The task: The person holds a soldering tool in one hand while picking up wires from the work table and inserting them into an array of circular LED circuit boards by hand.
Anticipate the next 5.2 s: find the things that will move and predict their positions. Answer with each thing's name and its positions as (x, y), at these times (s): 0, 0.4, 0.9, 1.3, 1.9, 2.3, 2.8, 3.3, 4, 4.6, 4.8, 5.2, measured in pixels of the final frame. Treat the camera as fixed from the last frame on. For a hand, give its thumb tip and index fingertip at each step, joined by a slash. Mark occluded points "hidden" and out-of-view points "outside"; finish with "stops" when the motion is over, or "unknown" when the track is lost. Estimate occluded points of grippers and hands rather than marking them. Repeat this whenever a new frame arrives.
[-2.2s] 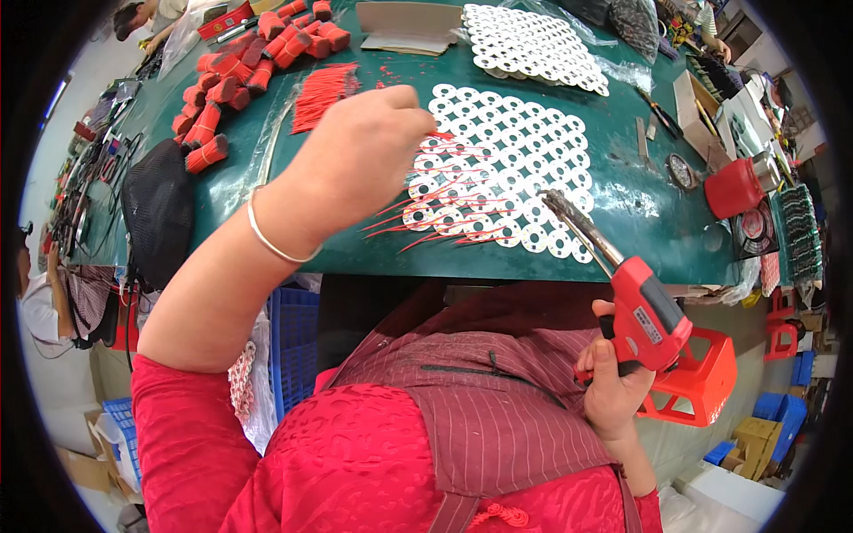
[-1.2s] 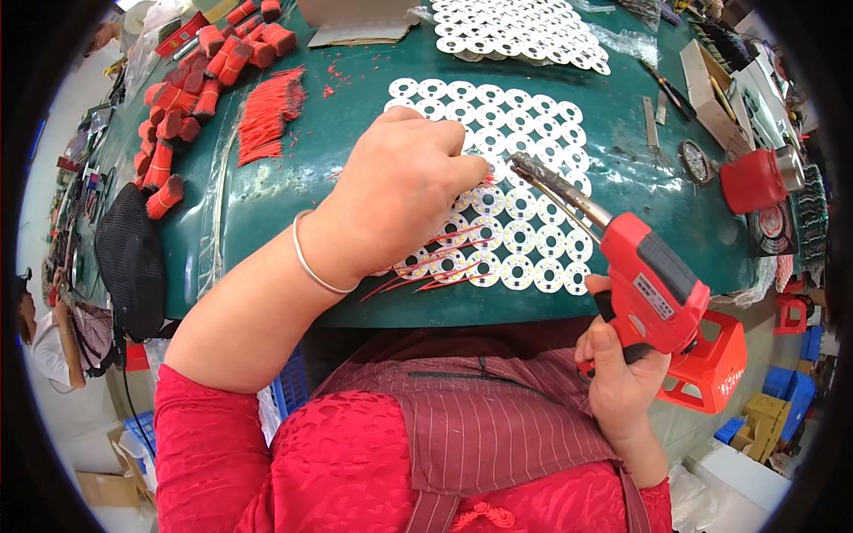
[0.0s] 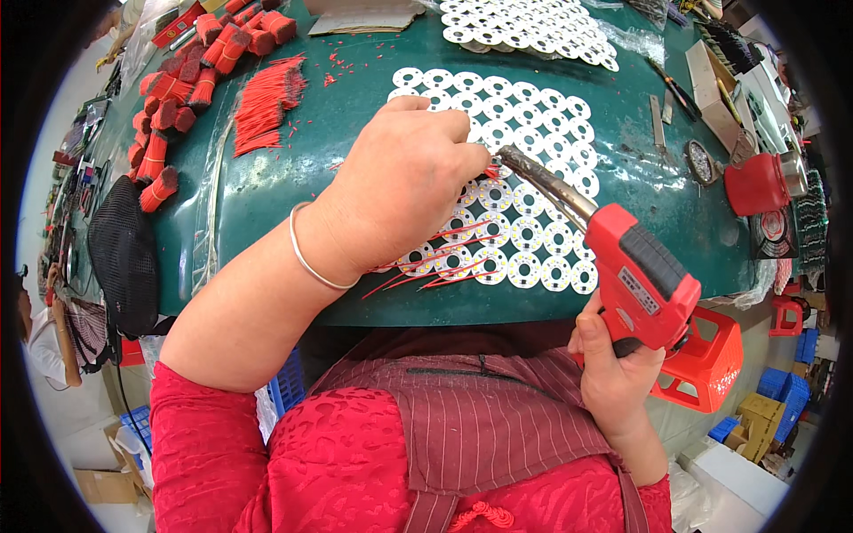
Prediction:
red soldering gun: (634, 269) (639, 271) (624, 276) (640, 278) (639, 293) (639, 297) (632, 297) (638, 297) (633, 297) stops
left hand: (451, 169)/(469, 167) (452, 168)/(471, 164) (452, 166)/(468, 165) (452, 167)/(470, 165) (460, 158)/(478, 153) (475, 175)/(489, 172) stops
right hand: (580, 321)/(597, 288) (578, 322)/(603, 276) (563, 329)/(586, 293) (575, 325)/(599, 283) (573, 339)/(598, 294) (577, 342)/(602, 295) (572, 340)/(600, 302) (573, 341)/(599, 296) (569, 341)/(595, 298) (567, 340)/(587, 311) (571, 339)/(600, 294) (571, 335)/(597, 293)

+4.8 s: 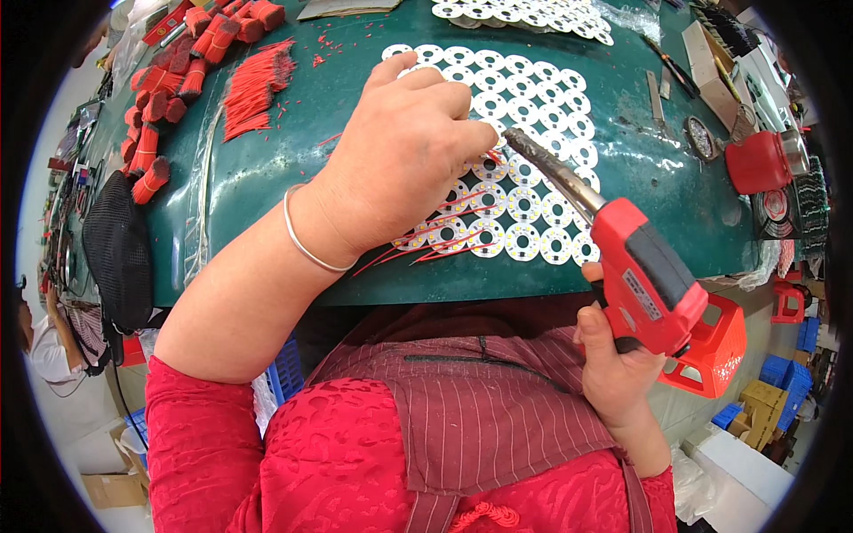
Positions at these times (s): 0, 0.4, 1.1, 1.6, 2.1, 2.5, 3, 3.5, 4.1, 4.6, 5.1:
right hand: (574, 317)/(603, 269) (574, 313)/(600, 268) (587, 311)/(616, 266) (577, 311)/(604, 263) (575, 314)/(604, 265) (576, 312)/(600, 270) (589, 309)/(619, 262) (580, 311)/(608, 263) (585, 308)/(614, 259) (576, 312)/(605, 260) (588, 310)/(613, 265)

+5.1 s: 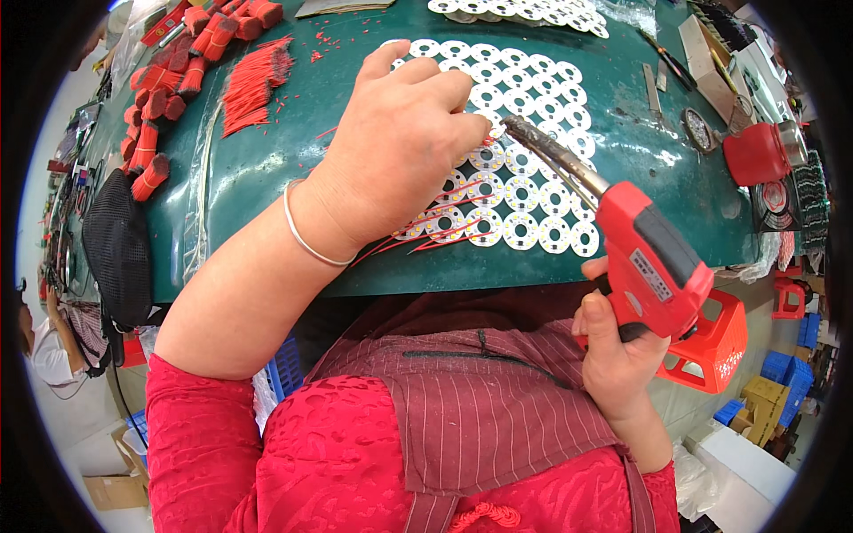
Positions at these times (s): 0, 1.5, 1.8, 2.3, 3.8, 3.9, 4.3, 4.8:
red soldering gun: (646, 253) (656, 274) (645, 269) (634, 268) hidden hidden (646, 289) (639, 288)
small bunch of red wires: (485, 141) (474, 158) (476, 163) (474, 164) (488, 176) stops
left hand: (461, 136)/(474, 131) (441, 153)/(464, 148) (440, 159)/(463, 154) (443, 158)/(462, 154) (454, 168)/(476, 171) (451, 169)/(472, 171) (448, 168)/(472, 166) (456, 170)/(470, 169)
right hand: (588, 299)/(613, 254) (604, 321)/(630, 263) (592, 320)/(619, 267) (577, 317)/(603, 272) unknown

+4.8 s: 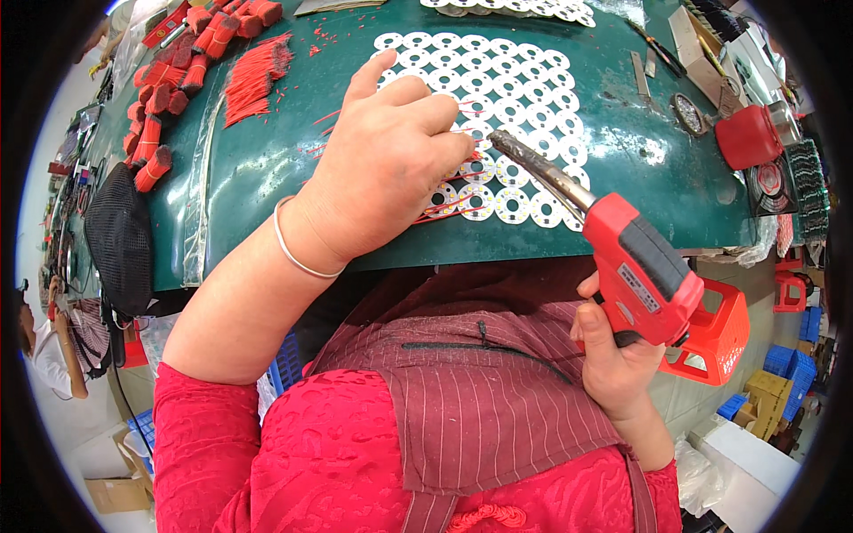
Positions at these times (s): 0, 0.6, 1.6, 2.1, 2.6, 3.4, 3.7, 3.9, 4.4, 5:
red soldering gun: (634, 263) (626, 262) (661, 272) (695, 229) (664, 209) (644, 218) (641, 220) (646, 220) (662, 229) (659, 239)
small bunch of red wires: (473, 156) (474, 156) (431, 126) (498, 92) (500, 116) (499, 119) (500, 120) (499, 119) (503, 109) (513, 127)
left hand: (448, 152)/(461, 150) (450, 152)/(460, 151) (403, 118)/(413, 114) (473, 80)/(482, 84) (473, 109)/(487, 108) (475, 110)/(484, 110) (475, 111)/(481, 110) (476, 111)/(482, 110) (475, 105)/(488, 104) (480, 123)/(499, 123)
right hand: (575, 315)/(599, 269) (566, 317)/(586, 279) (605, 313)/(637, 258) (646, 282)/(681, 234) (619, 260)/(641, 208) (592, 267)/(617, 224) (587, 275)/(609, 236) (590, 266)/(616, 226) (611, 275)/(639, 222) (601, 286)/(626, 239)

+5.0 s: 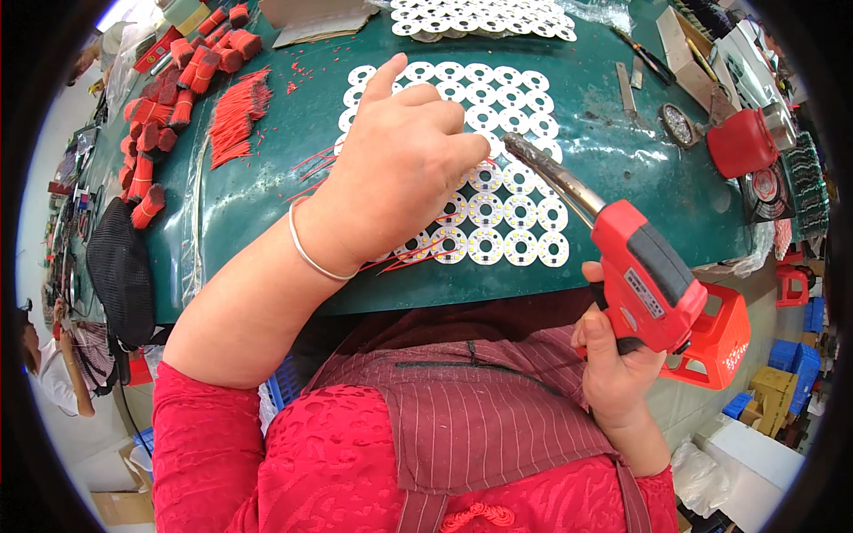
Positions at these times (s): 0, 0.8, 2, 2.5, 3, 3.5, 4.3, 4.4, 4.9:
red soldering gun: (641, 269) (627, 268) (645, 283) (637, 292) (629, 291) (625, 289) (629, 290) (629, 290) (620, 288)
small bunch of red wires: (488, 161) (484, 162) (480, 159) (477, 181) stops
left hand: (454, 159)/(473, 158) (461, 154)/(471, 154) (453, 152)/(463, 151) (458, 167)/(459, 173) (460, 168)/(457, 171) (460, 171)/(454, 172) (456, 165)/(456, 172) (457, 164)/(459, 169) (455, 169)/(453, 177)
right hand: (580, 318)/(606, 269) (570, 317)/(600, 269) (590, 329)/(620, 275) (575, 343)/(608, 288) (571, 343)/(594, 301) (566, 336)/(595, 287) (566, 337)/(599, 290) (566, 337)/(601, 288) (562, 336)/(592, 291)

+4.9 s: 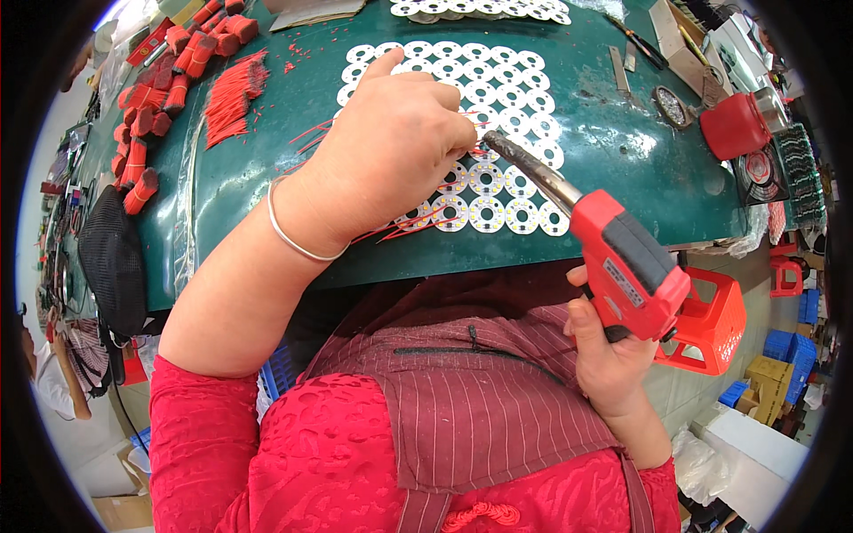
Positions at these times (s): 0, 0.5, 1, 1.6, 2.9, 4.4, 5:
red soldering gun: (622, 257) (618, 259) (638, 267) (642, 282) (628, 273) (639, 295) (627, 292)
small bunch of red wires: (475, 152) (474, 151) (475, 150) (475, 167) (485, 165) (476, 181) (472, 178)
left hand: (454, 141)/(452, 150) (454, 141)/(456, 143) (455, 140)/(461, 141) (453, 160)/(461, 160) (467, 158)/(477, 159) (457, 175)/(465, 176) (452, 179)/(461, 178)
right hand: (566, 308)/(594, 261) (562, 309)/(581, 279) (576, 314)/(607, 264) (584, 327)/(613, 278) (574, 320)/(596, 275) (587, 341)/(612, 287) (574, 341)/(593, 301)

